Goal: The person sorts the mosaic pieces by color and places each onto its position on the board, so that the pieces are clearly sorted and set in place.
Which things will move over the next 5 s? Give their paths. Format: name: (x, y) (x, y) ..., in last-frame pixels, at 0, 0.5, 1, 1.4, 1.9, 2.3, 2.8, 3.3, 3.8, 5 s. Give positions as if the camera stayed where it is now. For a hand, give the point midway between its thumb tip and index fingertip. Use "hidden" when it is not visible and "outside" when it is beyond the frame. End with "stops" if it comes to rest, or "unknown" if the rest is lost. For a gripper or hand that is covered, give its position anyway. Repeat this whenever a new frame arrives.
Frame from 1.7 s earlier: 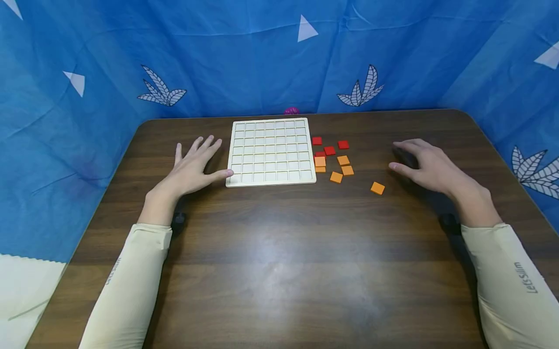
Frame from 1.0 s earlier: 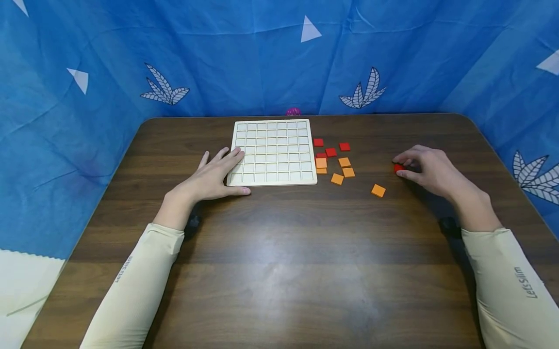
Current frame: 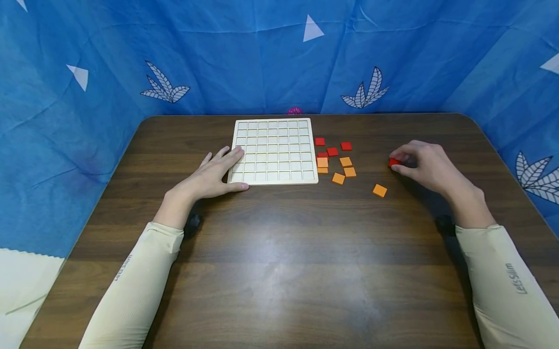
red square tile: (394, 163) (371, 155) (338, 148) (315, 146) (293, 147) (270, 150) (253, 154) (250, 156) stops
right hand: (396, 163) (371, 155) (337, 148) (314, 147) (290, 148) (266, 153) (249, 156) (246, 157) (248, 159) (290, 154)

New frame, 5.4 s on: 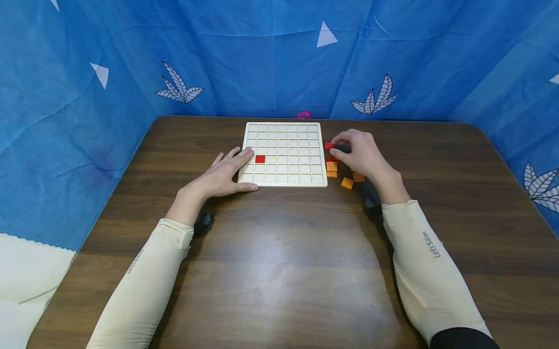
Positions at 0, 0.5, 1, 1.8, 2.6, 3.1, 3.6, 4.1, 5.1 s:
red square tile: hidden (340, 155) (340, 154) (340, 153) (328, 142) (306, 143) (285, 143) (276, 157) (270, 159)
right hand: (332, 147) (339, 153) (339, 154) (341, 152) (326, 142) (304, 143) (281, 144) (275, 156) (269, 161)

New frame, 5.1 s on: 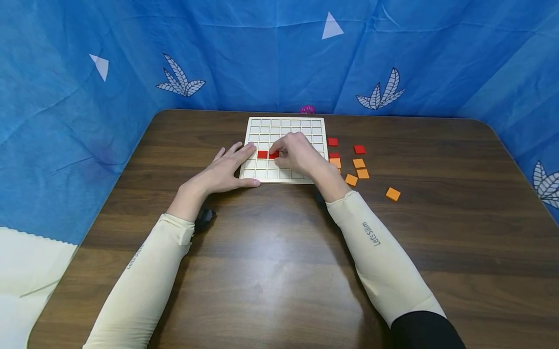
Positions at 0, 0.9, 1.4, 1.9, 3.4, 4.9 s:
red square tile: (333, 142) (332, 142) (332, 142) (332, 142) (310, 142) (284, 153)
right hand: (272, 156) (326, 131) (333, 140) (331, 141) (306, 142) (281, 155)

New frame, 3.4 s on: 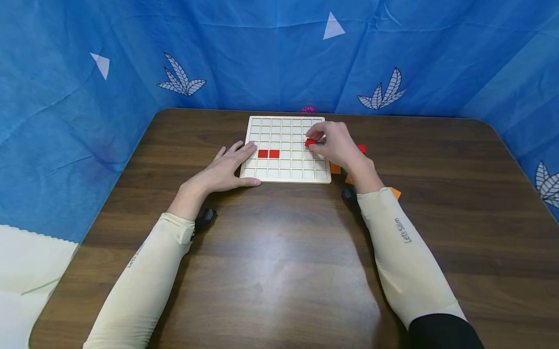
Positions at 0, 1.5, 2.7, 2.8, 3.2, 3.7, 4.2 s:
red square tile: (311, 142) (284, 153) stops
orange square tile: (336, 163) (336, 163) (336, 163) (336, 163) (336, 163) (340, 162) (349, 166)
right hand: (307, 142) (282, 155) (292, 153) (295, 151) (323, 149) (337, 154) (336, 156)

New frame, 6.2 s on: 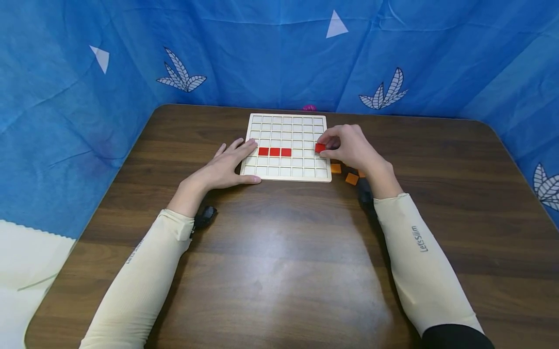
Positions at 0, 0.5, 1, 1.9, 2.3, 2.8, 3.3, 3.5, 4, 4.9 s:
red square tile: (321, 148) (304, 151) (298, 153) stops
red square tile: (334, 160) (334, 160) (334, 160) (334, 160) (334, 160) (334, 160) (337, 155) (337, 155) (337, 154) (328, 149)
right hand: (320, 149) (302, 151) (299, 153) (302, 154) (317, 145) (332, 146) (334, 152) (335, 153) (334, 152) (323, 149)

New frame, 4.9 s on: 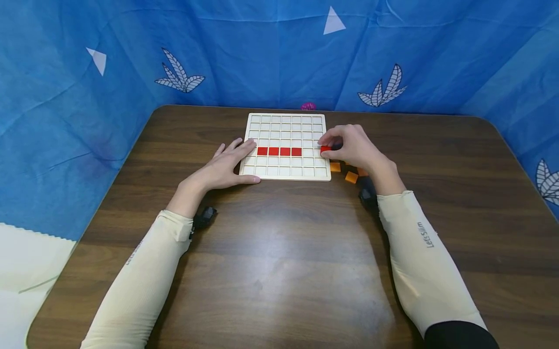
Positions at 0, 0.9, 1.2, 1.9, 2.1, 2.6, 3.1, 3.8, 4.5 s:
red square tile: (326, 148) (307, 150) stops
red square tile: (360, 147) (360, 147) (360, 147) (360, 147) (360, 147) (360, 147) (361, 143) (358, 142) (347, 143)
right hand: (321, 149) (300, 151) (300, 151) (337, 134) (349, 131) (355, 139) (359, 142) (355, 141) (342, 142)

